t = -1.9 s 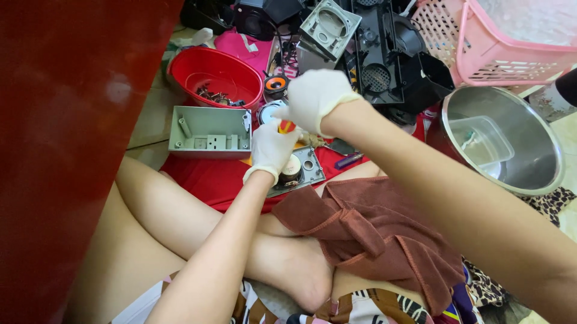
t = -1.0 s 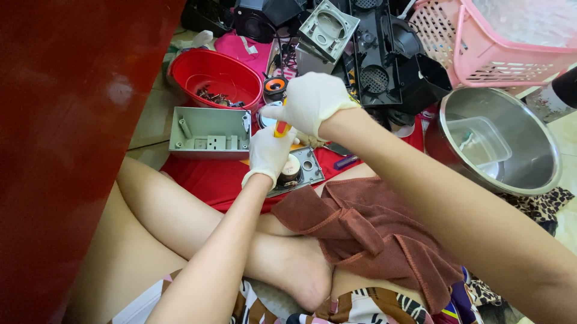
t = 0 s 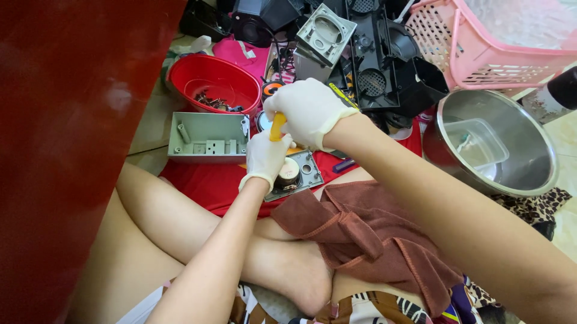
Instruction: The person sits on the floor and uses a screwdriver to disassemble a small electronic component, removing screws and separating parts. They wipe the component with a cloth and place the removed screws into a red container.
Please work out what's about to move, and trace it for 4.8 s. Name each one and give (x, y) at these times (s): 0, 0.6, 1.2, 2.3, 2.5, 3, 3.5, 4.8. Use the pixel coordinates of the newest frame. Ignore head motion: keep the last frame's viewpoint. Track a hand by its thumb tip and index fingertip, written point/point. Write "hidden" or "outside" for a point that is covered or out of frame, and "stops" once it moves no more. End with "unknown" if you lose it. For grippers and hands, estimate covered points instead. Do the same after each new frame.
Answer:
yellow and red screwdriver: (277, 131) (280, 137) (275, 146) (269, 171) (236, 173) (213, 162) stops
left hand: (292, 139)/(288, 141) (296, 138)/(291, 143) (283, 151)/(286, 147) (262, 174)/(271, 161) (237, 170)/(248, 158) (223, 157)/(233, 152) (222, 155)/(234, 149) (223, 155)/(243, 152)
right hand: (276, 130)/(276, 109) (272, 128)/(282, 113) (273, 124)/(289, 119) (290, 183)/(265, 154) (297, 156)/(293, 142) (260, 155)/(265, 155) (265, 153)/(271, 155) (275, 177)/(267, 182)

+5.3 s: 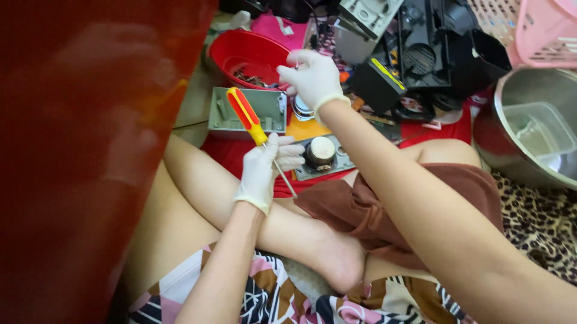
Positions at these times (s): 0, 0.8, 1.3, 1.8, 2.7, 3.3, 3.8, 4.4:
yellow and red screwdriver: (260, 139) (259, 139) (259, 140) (258, 139) (259, 141) (259, 141) (261, 138) (283, 144)
black speaker driver with pale magnet: (320, 153) (323, 153) (326, 150) (337, 137) (385, 129) (379, 130) stops
left hand: (271, 137)/(288, 139) (270, 139)/(289, 141) (270, 139)/(290, 140) (270, 139)/(289, 141) (270, 140)/(289, 143) (270, 140)/(290, 142) (271, 140)/(290, 141) (294, 147)/(307, 150)
right hand: (287, 73)/(288, 65) (311, 167)/(322, 132) (314, 158)/(328, 134) (324, 135)/(339, 126) (373, 125)/(397, 122) (370, 128)/(396, 122) (373, 121)/(395, 121) (378, 120)/(393, 118)

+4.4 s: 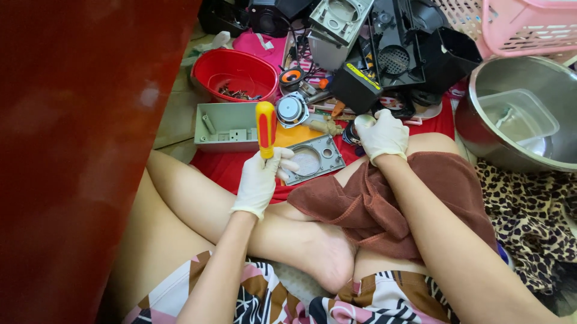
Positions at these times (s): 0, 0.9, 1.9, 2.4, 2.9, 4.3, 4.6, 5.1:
yellow and red screwdriver: (267, 148) (304, 176) (287, 159) (279, 154) (282, 162) (312, 163) stops
black speaker driver with pale magnet: (361, 129) hidden (376, 132) stops
metal tool with beige wrapped handle: (325, 127) (324, 124) (329, 114) (373, 131) (373, 137) (382, 146) (386, 147) (374, 147)
left hand: (277, 151)/(290, 152) (294, 183)/(296, 185) (278, 169)/(279, 168) (270, 159)/(274, 162) (266, 164)/(268, 164) (279, 174)/(266, 155) (295, 170)/(281, 156) (297, 152)/(293, 143)
right hand: (361, 119)/(376, 117) (328, 124)/(332, 119) (323, 117)/(328, 102) (399, 121)/(406, 120) (397, 123)/(399, 116) (404, 133)/(407, 127) (404, 133)/(407, 127) (393, 137)/(395, 136)

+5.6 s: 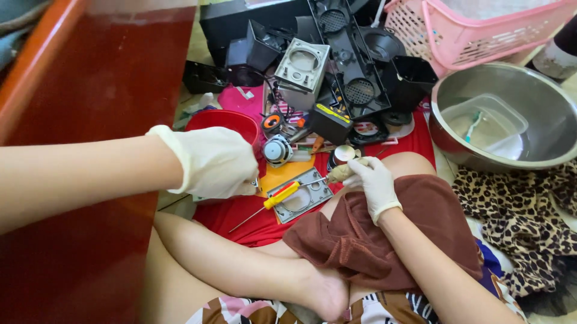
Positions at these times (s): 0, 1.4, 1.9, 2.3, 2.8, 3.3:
left hand: (254, 189)/(235, 183) (256, 182)/(268, 171) (266, 206)/(262, 192) (244, 204)/(244, 191) (260, 189)/(255, 187) (254, 221)/(257, 178)
right hand: (352, 161)/(357, 160) (341, 161)/(340, 161) (339, 162)/(339, 160) (339, 164)/(340, 161) stops

